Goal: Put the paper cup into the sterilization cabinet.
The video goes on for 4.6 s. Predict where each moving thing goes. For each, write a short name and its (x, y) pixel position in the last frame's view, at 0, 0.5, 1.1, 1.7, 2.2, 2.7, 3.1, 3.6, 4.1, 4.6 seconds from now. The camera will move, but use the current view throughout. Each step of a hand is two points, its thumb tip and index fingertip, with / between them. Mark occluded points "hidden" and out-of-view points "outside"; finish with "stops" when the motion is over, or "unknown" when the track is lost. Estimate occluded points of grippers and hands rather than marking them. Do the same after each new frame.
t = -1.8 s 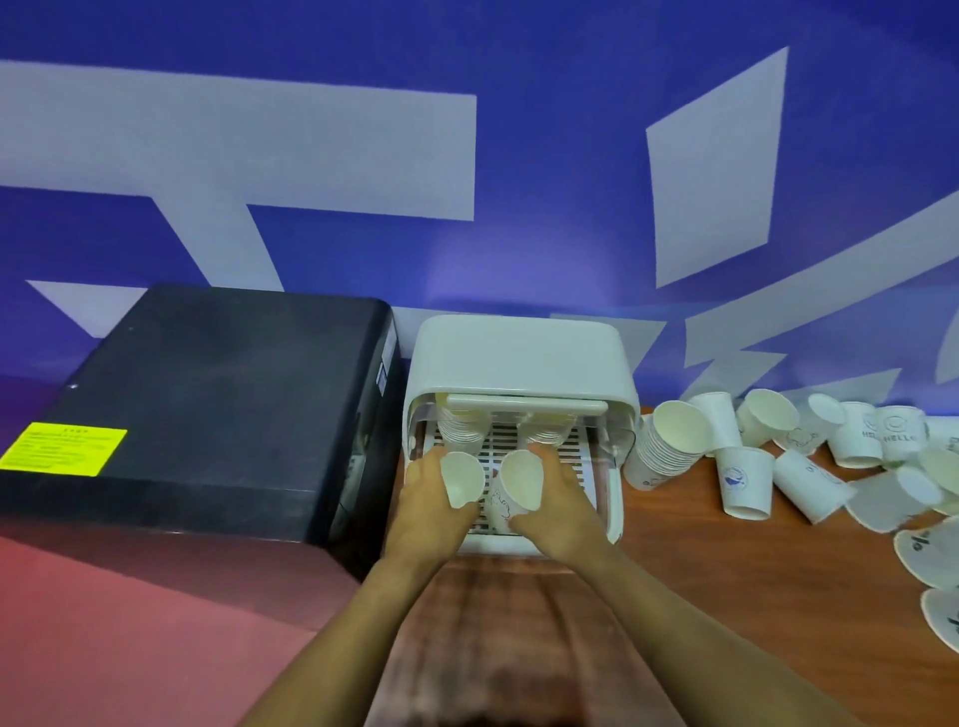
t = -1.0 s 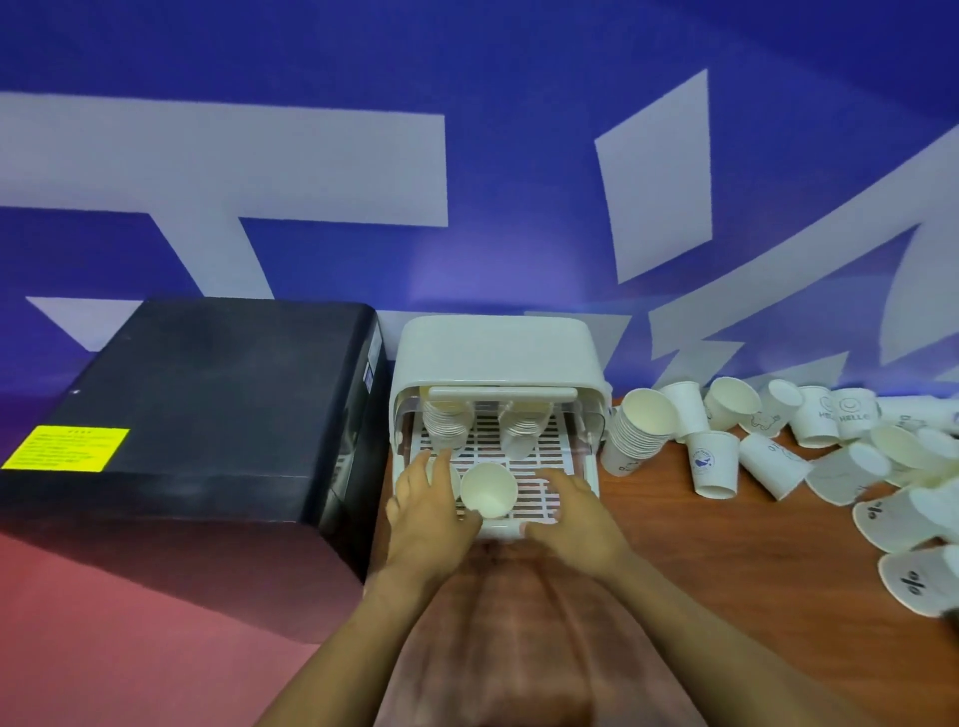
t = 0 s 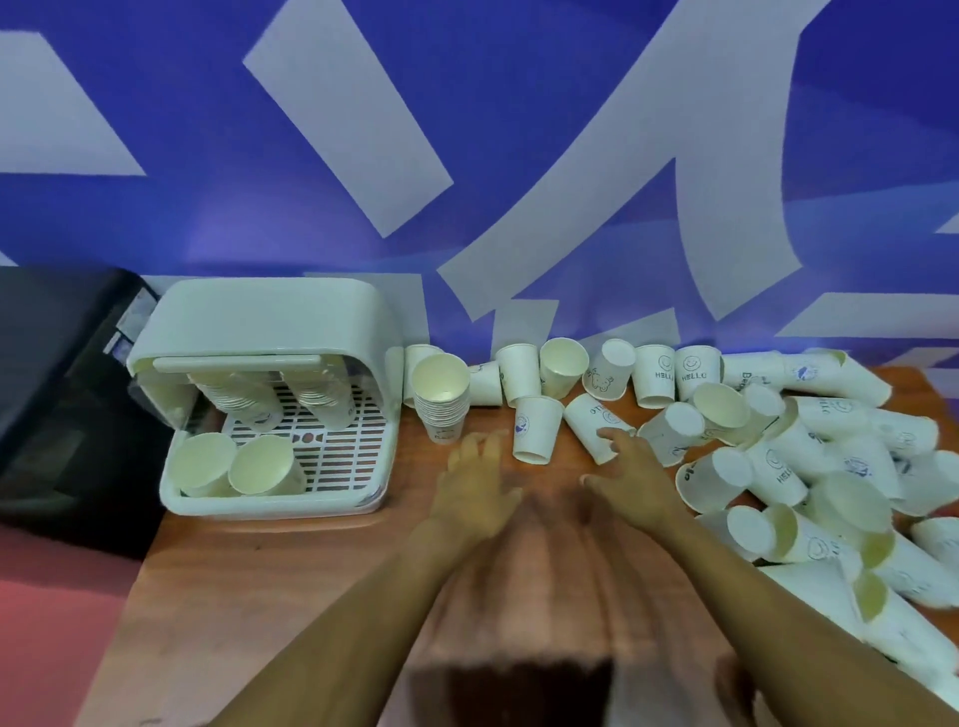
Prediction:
paper cup with blue logo: (536, 429) (547, 419) (548, 449) (480, 510) (323, 503) (175, 446) (191, 447) (207, 463) (197, 465) (197, 465)
white printed paper cup: (596, 427) (593, 420) (592, 437) (543, 493) (405, 523) (263, 449) (256, 446) (261, 464) stops
left hand: (520, 490)/(502, 429) (565, 435)/(538, 386) (562, 461)/(537, 420) (488, 546)/(460, 489) (316, 545)/(301, 455) (168, 481)/(143, 412) (175, 479)/(159, 414) (191, 507)/(188, 442) (223, 527)/(219, 447) (440, 590)/(430, 501)
right hand: (580, 478)/(598, 429) (594, 441)/(617, 405) (587, 460)/(616, 432) (528, 527)/(570, 451) (373, 541)/(410, 476) (211, 484)/(250, 399) (217, 475)/(246, 396) (234, 496)/(264, 428) (326, 564)/(353, 500) (531, 611)/(545, 546)

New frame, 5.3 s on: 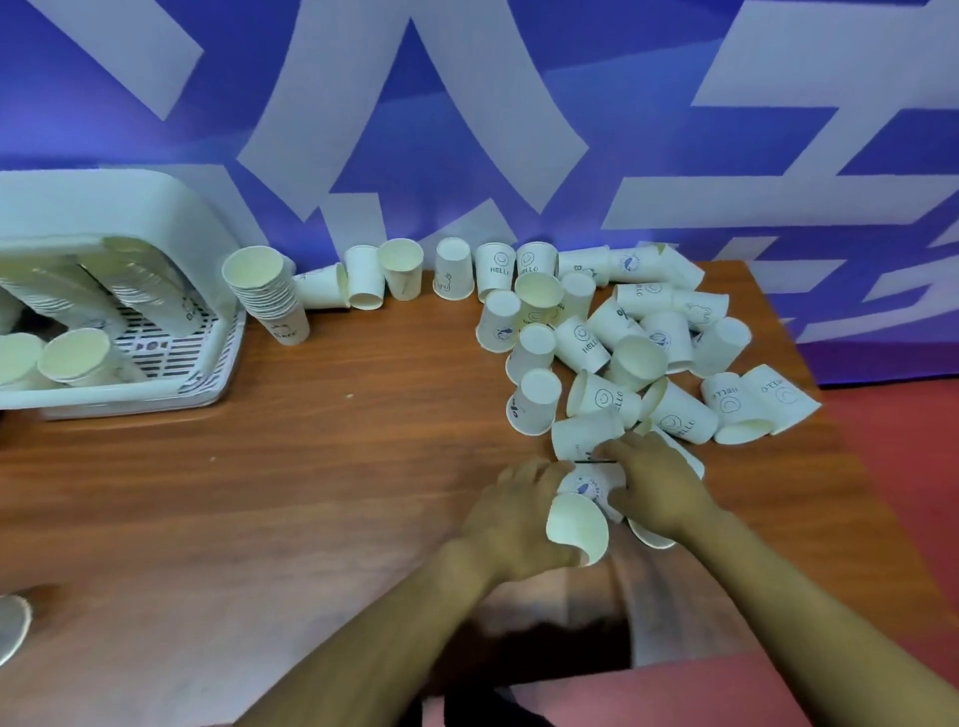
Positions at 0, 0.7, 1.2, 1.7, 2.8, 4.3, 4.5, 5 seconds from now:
white paper cup: (575, 529) (543, 512) (395, 452) (215, 429) (25, 353) (10, 361) stops
paper cup with blue logo: (593, 487) (573, 480) (467, 441) (304, 427) (81, 336) (82, 358) stops
left hand: (582, 556)/(571, 461) (545, 543)/(539, 469) (397, 478)/(362, 430) (141, 450)/(131, 397) outside (201, 416)/(220, 392) (317, 418)/(324, 396) (491, 369)/(507, 324)
right hand: (610, 491)/(596, 448) (585, 499)/(582, 444) (463, 466)/(465, 412) (224, 456)/(254, 379) outside/(5, 286) (307, 430)/(326, 399) (418, 416)/(432, 386) (528, 405)/(525, 353)

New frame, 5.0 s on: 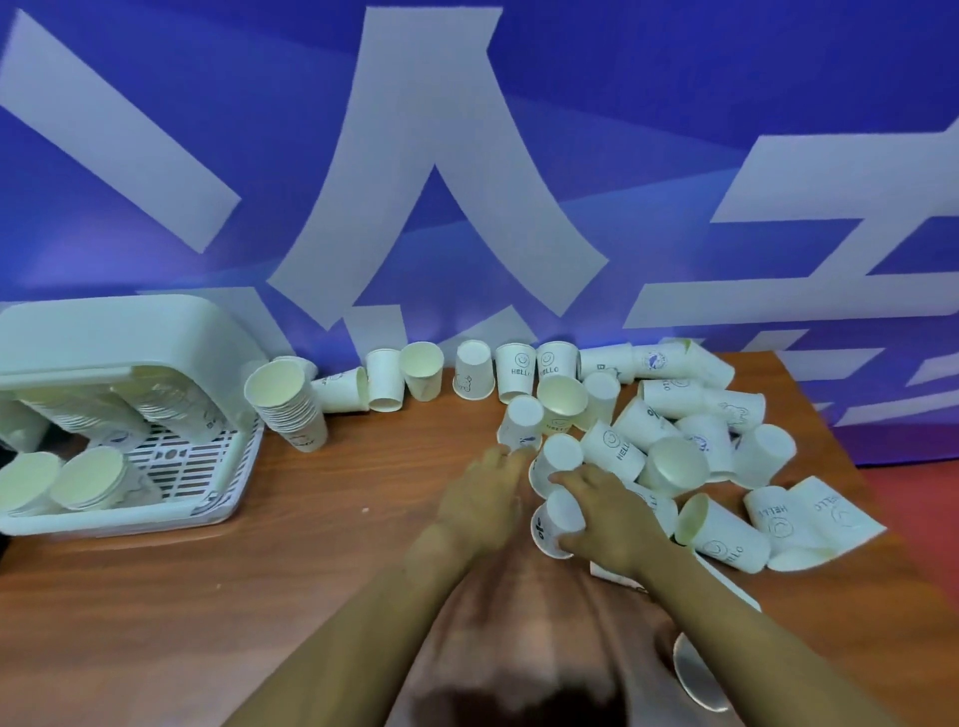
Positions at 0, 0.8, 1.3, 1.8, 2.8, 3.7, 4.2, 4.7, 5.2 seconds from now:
paper cup with percent sign: (556, 462) (536, 478) (450, 526) (312, 546) outside outside (27, 479) (17, 482) (17, 482)
paper cup with percent sign: (557, 522) (560, 527) (538, 520) (412, 523) (168, 499) (77, 474) (94, 478) stops
left hand: (515, 496)/(531, 444) (542, 481)/(544, 442) (455, 532)/(440, 492) (304, 574)/(286, 514) outside (6, 482)/outside (23, 519)/outside (120, 538)/(139, 472) (311, 590)/(323, 530)
right hand: (556, 535)/(551, 473) (566, 535)/(562, 484) (527, 546)/(522, 476) (374, 561)/(386, 490) (85, 525)/(140, 454) (5, 495)/(44, 424) (39, 515)/(67, 437) (201, 537)/(229, 489) (418, 598)/(428, 550)

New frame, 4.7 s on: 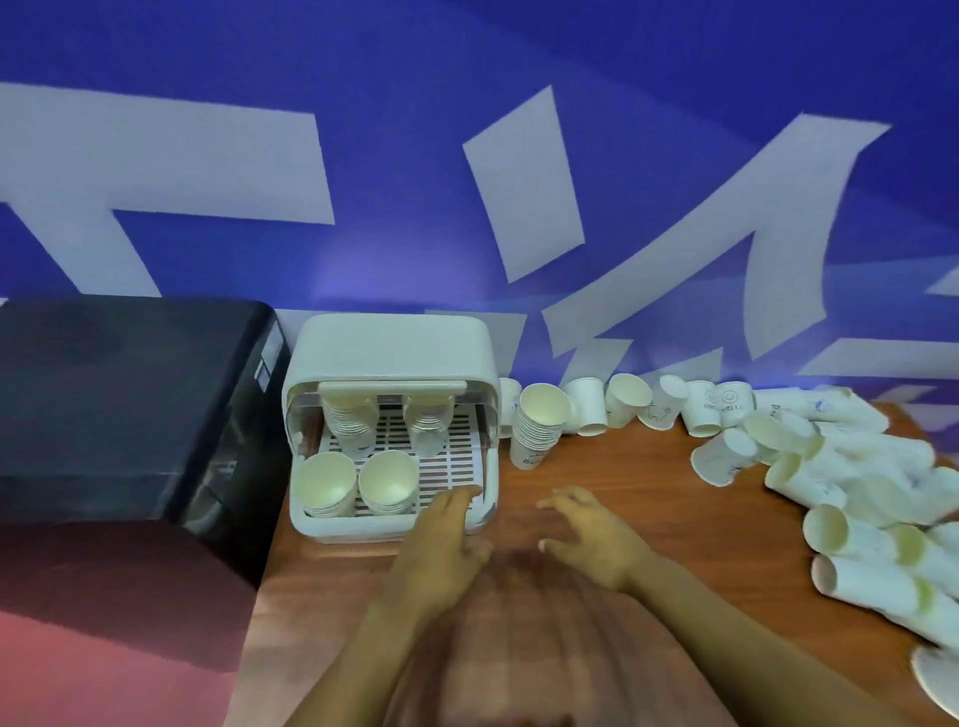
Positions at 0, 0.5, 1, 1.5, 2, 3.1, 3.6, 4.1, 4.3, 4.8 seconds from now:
paper cup with percent sign: (862, 582) (862, 582) (862, 582) (862, 582) (866, 585) (743, 579) (616, 582) (516, 568) (469, 534) (309, 453)
paper cup with black lettering: (938, 678) (938, 678) (938, 678) outside outside (859, 607) (741, 596) (616, 575) (572, 543) (394, 447)
left hand: (486, 540)/(482, 479) (669, 596)/(653, 542) (807, 666)/(780, 607) (878, 662)/(855, 590) (882, 603)/(873, 552) (786, 617)/(735, 535) (645, 623)/(604, 536) (543, 597)/(487, 523) (494, 557)/(450, 494) (328, 477)/(300, 418)
right hand: (537, 543)/(534, 500) (751, 607)/(732, 565) (925, 673)/(904, 621) outside outside (889, 632)/(875, 565) (747, 632)/(752, 581) (622, 616)/(626, 526) (570, 587)/(576, 499) (385, 483)/(410, 411)

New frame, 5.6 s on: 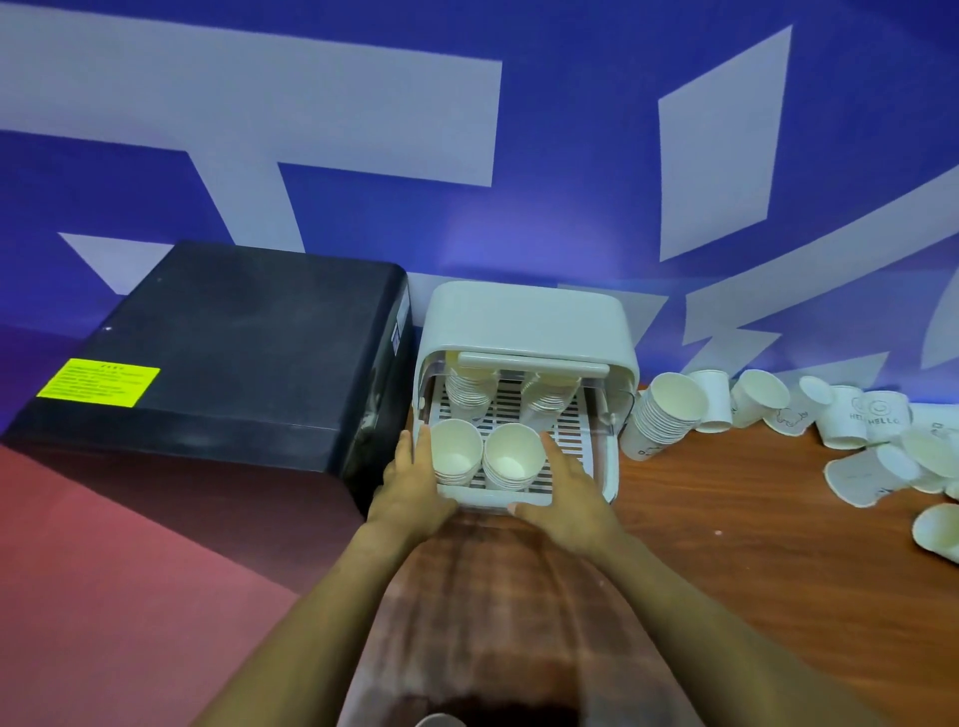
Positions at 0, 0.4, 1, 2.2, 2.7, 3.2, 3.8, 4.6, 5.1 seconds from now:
paper cup with HELLO smiley: (439, 721) (439, 721) outside (543, 580) (479, 436) (451, 434) (456, 447) (440, 447) (440, 447)
left hand: (458, 499)/(422, 422) (444, 554)/(437, 469) outside/(453, 686) (559, 670)/(527, 598) (487, 467)/(467, 418) (454, 463)/(436, 408) (461, 492)/(431, 423) (772, 537)/(746, 456) (796, 446)/(773, 389)
right hand: (505, 502)/(543, 427) (539, 540)/(563, 466) (603, 676)/(608, 589) (586, 626)/(577, 585) (477, 465)/(495, 404) (459, 456)/(466, 402) (499, 479)/(495, 441) (803, 511)/(791, 486) (836, 449)/(832, 420)

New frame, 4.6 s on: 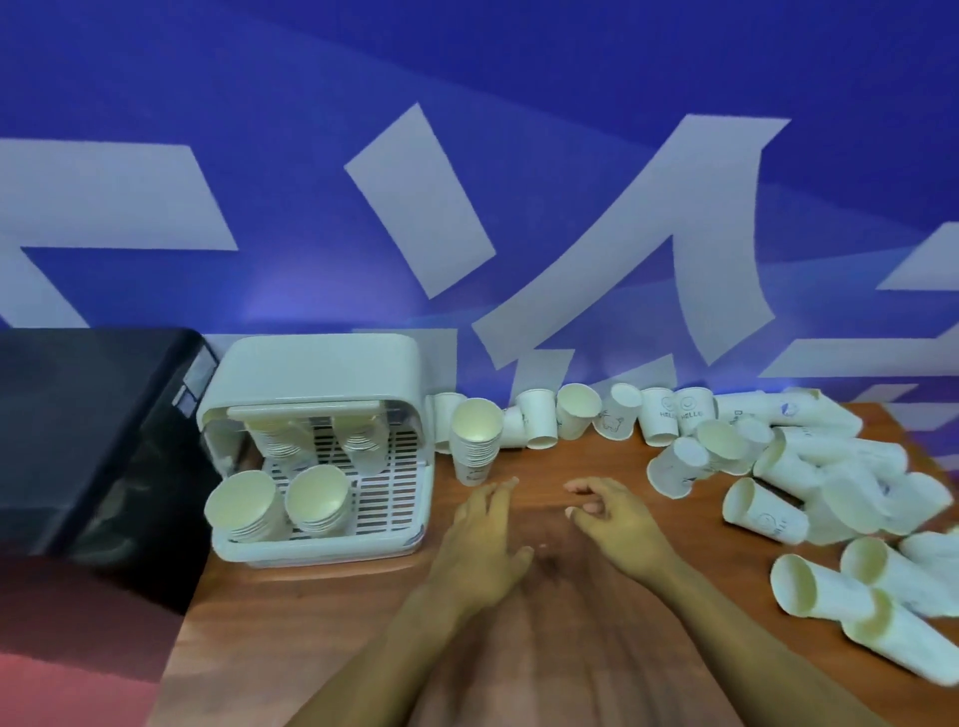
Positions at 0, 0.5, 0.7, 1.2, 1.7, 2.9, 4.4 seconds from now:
white printed paper cup: (577, 409) (577, 409) (579, 406) (581, 412) (580, 475) (306, 457) (325, 493)
left hand: (533, 545)/(515, 470) (587, 452)/(570, 401) (592, 423)/(573, 388) (582, 416)/(572, 398) (594, 494)/(575, 451) (301, 475)/(286, 431) (532, 509)/(533, 477)
right hand: (569, 515)/(562, 492) (622, 450)/(624, 423) (609, 430)/(604, 410) (590, 423)/(591, 401) (590, 503)/(590, 453) (303, 479)/(318, 419) (563, 467)/(563, 454)

